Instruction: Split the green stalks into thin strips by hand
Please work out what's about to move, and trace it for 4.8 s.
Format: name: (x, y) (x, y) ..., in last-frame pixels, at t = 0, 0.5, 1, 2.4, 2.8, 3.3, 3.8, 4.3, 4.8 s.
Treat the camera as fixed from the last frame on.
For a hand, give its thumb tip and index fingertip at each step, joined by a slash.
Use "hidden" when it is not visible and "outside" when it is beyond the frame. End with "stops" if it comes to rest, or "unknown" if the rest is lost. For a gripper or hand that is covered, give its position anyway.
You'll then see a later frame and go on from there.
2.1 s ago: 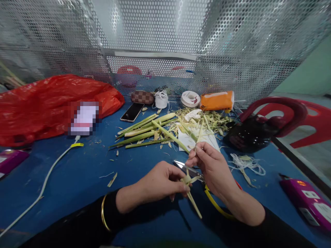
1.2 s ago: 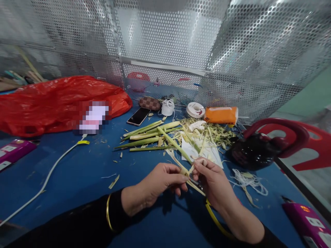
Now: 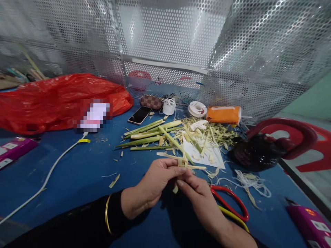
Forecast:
pale green stalk strips: (182, 164) (179, 164) (179, 165) (186, 182) (185, 183) (187, 189) (193, 199) (179, 163) (180, 163)
left hand: (191, 169)/(190, 172) (186, 165)/(186, 164) (185, 165)/(182, 163) (193, 181)/(187, 181) (193, 187)/(188, 188) (198, 199)/(191, 202) (200, 208)/(193, 216) (187, 166)/(184, 166) (187, 164)/(183, 168)
right hand: (176, 180)/(178, 192) (174, 187)/(180, 204) (174, 192)/(178, 205) (187, 170)/(190, 178) (190, 166)/(192, 171) (183, 176)/(187, 183) (188, 173)/(189, 178) (187, 177)/(191, 187) (192, 182)/(203, 201)

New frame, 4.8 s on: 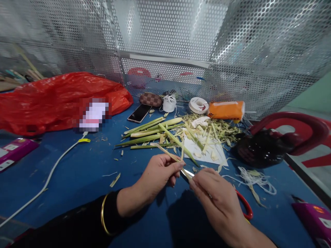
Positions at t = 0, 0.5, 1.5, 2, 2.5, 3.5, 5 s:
pale green stalk strips: (181, 161) (181, 161) (186, 182) (186, 182) (190, 192) (171, 137) (172, 132)
left hand: (188, 162)/(184, 166) (183, 156)/(187, 161) (197, 186)/(194, 189) (193, 186)/(189, 193) (198, 200)/(190, 208) (178, 136)/(176, 142) (183, 129)/(180, 132)
right hand: (193, 181)/(205, 200) (199, 169)/(199, 186) (189, 166)/(192, 175) (187, 172)/(184, 174) (189, 171)/(190, 180) (178, 142)/(179, 152) (180, 149)/(168, 152)

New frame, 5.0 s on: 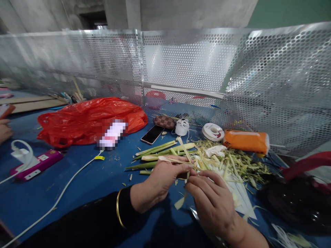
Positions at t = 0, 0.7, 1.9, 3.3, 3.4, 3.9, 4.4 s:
pale green stalk strips: (188, 165) (189, 160) (192, 174) (191, 169) (190, 166) (190, 162) (189, 166)
left hand: (200, 164)/(196, 166) (193, 163)/(191, 161) (196, 177)/(197, 180) (194, 165)/(195, 173) (192, 163)/(193, 170) (191, 162)/(192, 162) (194, 167)/(194, 167)
right hand: (197, 188)/(182, 188) (193, 170)/(192, 176) (197, 163)/(200, 175) (208, 157)/(206, 157) (208, 156)/(207, 160) (190, 167)/(188, 171) (193, 169)/(191, 173)

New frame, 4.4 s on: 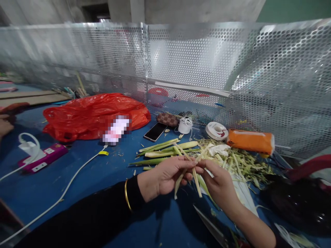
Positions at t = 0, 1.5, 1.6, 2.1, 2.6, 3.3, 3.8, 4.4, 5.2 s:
pale green stalk strips: (193, 164) (194, 164) (193, 165) (192, 164) (194, 165) (191, 167) (192, 165) (193, 170) (195, 179)
left hand: (199, 164)/(199, 164) (198, 165)/(199, 167) (198, 164)/(199, 166) (195, 160)/(198, 162) (199, 163)/(201, 167) (197, 164)/(198, 169) (190, 154)/(199, 166) (199, 170)/(199, 175) (200, 183)/(202, 190)
right hand: (197, 167)/(195, 170) (196, 167)/(191, 170) (198, 167)/(195, 169) (199, 166)/(195, 168) (197, 167)/(193, 168) (197, 168)/(193, 172) (200, 163)/(194, 162) (199, 164)/(196, 170) (196, 168)/(195, 174)

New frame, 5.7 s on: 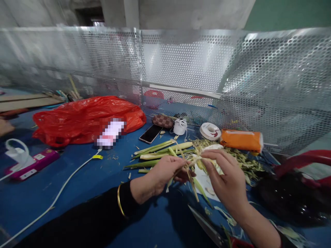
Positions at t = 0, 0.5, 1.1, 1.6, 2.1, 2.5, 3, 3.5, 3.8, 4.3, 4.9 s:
pale green stalk strips: (187, 165) (183, 158) (185, 164) (186, 161) (183, 159) (188, 176) (179, 163) (182, 166) (184, 170) (186, 165) (182, 159)
left hand: (190, 161)/(194, 168) (186, 158)/(186, 155) (189, 159)/(193, 165) (186, 156)/(193, 161) (186, 155)/(187, 160) (196, 185)/(196, 193) (185, 160)/(187, 165) (189, 165)/(186, 170) (191, 166)/(189, 169) (190, 161)/(189, 165) (183, 159)/(184, 157)
right hand: (203, 160)/(201, 159) (187, 172)/(191, 188) (197, 158)/(195, 165) (198, 155)/(195, 164) (194, 172)/(198, 180) (191, 173)/(189, 179) (187, 194)/(175, 185) (176, 193)/(167, 186) (190, 177)/(185, 180) (191, 165)/(193, 168) (192, 170)/(185, 163)

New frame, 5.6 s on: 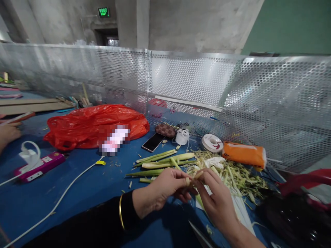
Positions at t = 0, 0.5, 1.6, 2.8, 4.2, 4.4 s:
left hand: (194, 182)/(195, 186) (194, 189)/(197, 192) (190, 172)/(187, 171) (192, 181)/(187, 174) (190, 190)/(193, 167) (188, 193)/(193, 169)
right hand: (197, 179)/(197, 188) (193, 177)/(198, 188) (204, 198)/(187, 174) (198, 176)/(200, 185) (194, 185)/(195, 192) (194, 181)/(196, 190)

